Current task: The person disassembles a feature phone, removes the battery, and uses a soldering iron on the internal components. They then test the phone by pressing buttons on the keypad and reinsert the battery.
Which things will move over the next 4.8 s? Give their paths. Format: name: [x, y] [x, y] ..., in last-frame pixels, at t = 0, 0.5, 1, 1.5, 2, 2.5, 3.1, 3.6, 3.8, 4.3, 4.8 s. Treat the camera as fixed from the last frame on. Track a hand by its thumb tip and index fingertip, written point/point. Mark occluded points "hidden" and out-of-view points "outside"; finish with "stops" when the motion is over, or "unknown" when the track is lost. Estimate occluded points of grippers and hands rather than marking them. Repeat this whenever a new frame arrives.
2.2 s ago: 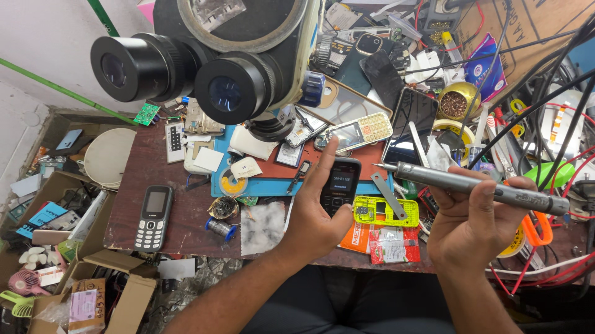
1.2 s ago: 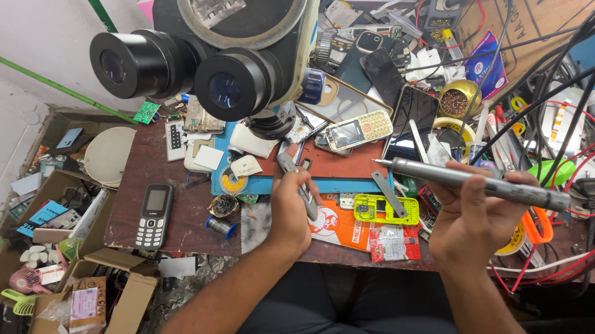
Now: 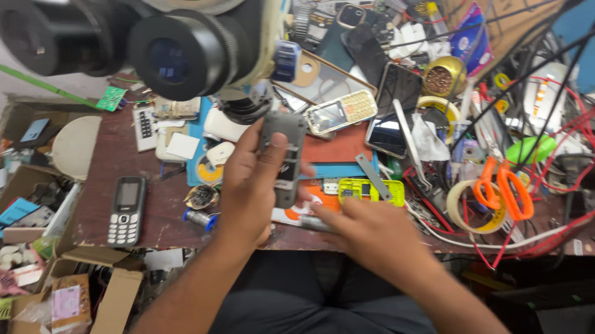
black keypad feature phone: [282, 160] [274, 155] [313, 176] [332, 165] [347, 164] [321, 168] [328, 167] [290, 152] [289, 171] [291, 178] [377, 229]
silver electric screwdriver: [339, 228] [319, 197] [329, 201] [339, 204] stops
left hand: [279, 141]/[288, 125] [289, 157]/[282, 128] [313, 166]/[312, 155] [320, 158]/[329, 140] [325, 150]/[338, 144] [321, 167]/[318, 147] [329, 174]/[331, 159] [293, 152]/[290, 138] [299, 175]/[283, 156] [292, 193]/[284, 164] [366, 231]/[375, 223]
right hand: [329, 243]/[314, 208] [323, 223]/[310, 206] [335, 221]/[336, 209] [380, 190]/[360, 167] [320, 214]/[321, 208] [260, 248]/[264, 236] [303, 267]/[296, 247] [430, 202]/[454, 207] [363, 228]/[375, 231] [352, 219]/[346, 210] [375, 195]/[388, 186]

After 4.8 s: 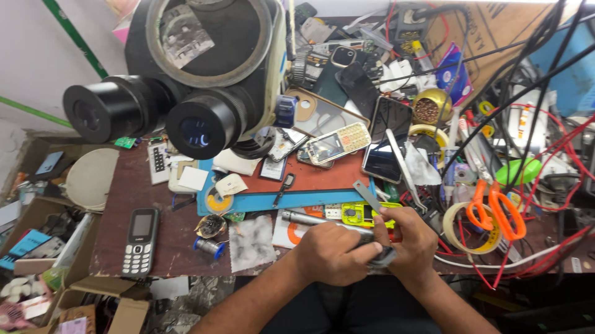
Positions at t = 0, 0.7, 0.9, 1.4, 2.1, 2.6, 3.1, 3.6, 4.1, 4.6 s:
black keypad feature phone: [379, 252] [308, 195] [309, 195] [309, 195] [283, 196] [284, 196] [285, 196] [287, 195] [281, 186] [394, 168]
black glossy smartphone: [387, 139] [386, 136] [397, 124] [392, 138] stops
orange-handled scissors: [491, 201] [491, 201] [491, 201] [491, 201] [491, 201] [491, 201] [469, 200] [473, 179] [466, 185] [466, 185]
left hand: [368, 255]/[376, 247] [310, 203]/[308, 185] [311, 202]/[309, 184] [311, 202]/[309, 186] [272, 202]/[276, 181] [272, 200]/[275, 182] [273, 199]/[279, 184] [275, 200]/[280, 181] [276, 190]/[268, 173] [303, 229]/[309, 205]
right hand: [376, 220]/[387, 210] [380, 182]/[380, 153] [413, 155]/[413, 135] [401, 167]/[398, 153] [383, 235]/[382, 222] [586, 177]/outside [442, 216]/[476, 199] [477, 201]/[475, 197] [310, 202]/[310, 180] [416, 176]/[409, 167]

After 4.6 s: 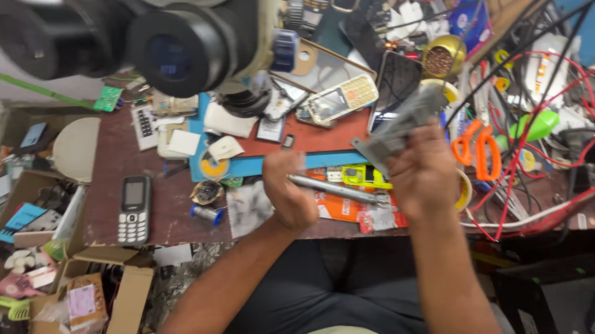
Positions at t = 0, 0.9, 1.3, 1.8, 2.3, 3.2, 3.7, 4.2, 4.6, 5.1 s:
black keypad feature phone: [402, 125] [349, 153] [380, 131] [352, 149] [354, 148] [356, 147] [357, 149] stops
left hand: [306, 190]/[312, 166] [332, 159]/[327, 123] [331, 159]/[331, 127] [342, 159]/[331, 120] [344, 159]/[332, 119] [346, 158]/[335, 119] [347, 158]/[336, 120] [346, 158]/[336, 120] [347, 159]/[336, 120] [344, 159]/[342, 155]
right hand: [425, 133]/[418, 124] [352, 168]/[362, 122] [395, 132]/[373, 123] [362, 166]/[354, 125] [362, 165]/[364, 115] [365, 159]/[366, 117] [369, 166]/[365, 118] stops

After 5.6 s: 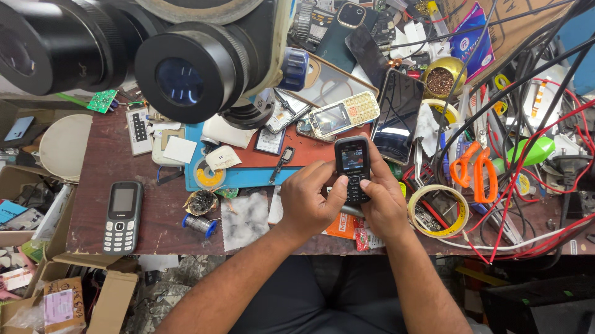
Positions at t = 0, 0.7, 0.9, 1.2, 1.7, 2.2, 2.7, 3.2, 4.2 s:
right hand: [365, 186]/[363, 139] [366, 185]/[364, 137] [364, 186]/[364, 138] [364, 185]/[362, 139] [352, 194]/[368, 137] [356, 192]/[366, 134] [366, 188]/[365, 137] [350, 194]/[368, 135] [354, 195]/[367, 134]

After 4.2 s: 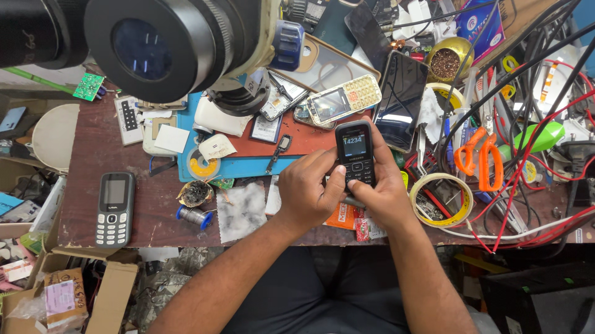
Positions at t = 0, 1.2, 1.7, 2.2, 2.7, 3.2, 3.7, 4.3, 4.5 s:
right hand: [353, 184]/[367, 120] [358, 182]/[362, 121] [358, 181]/[367, 121] [368, 182]/[364, 122] [368, 183]/[366, 124] [350, 189]/[368, 121] [355, 189]/[367, 119] [369, 186]/[367, 122] [367, 184]/[365, 121]

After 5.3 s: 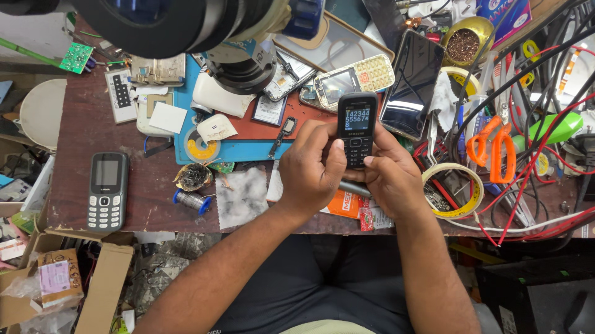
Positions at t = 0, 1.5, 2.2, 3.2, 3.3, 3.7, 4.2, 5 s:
right hand: [368, 161]/[358, 115] [349, 163]/[361, 110] [355, 165]/[362, 111] [368, 166]/[363, 111] [367, 166]/[365, 112] [362, 166]/[365, 110] [360, 166]/[367, 109] [355, 166]/[366, 111]

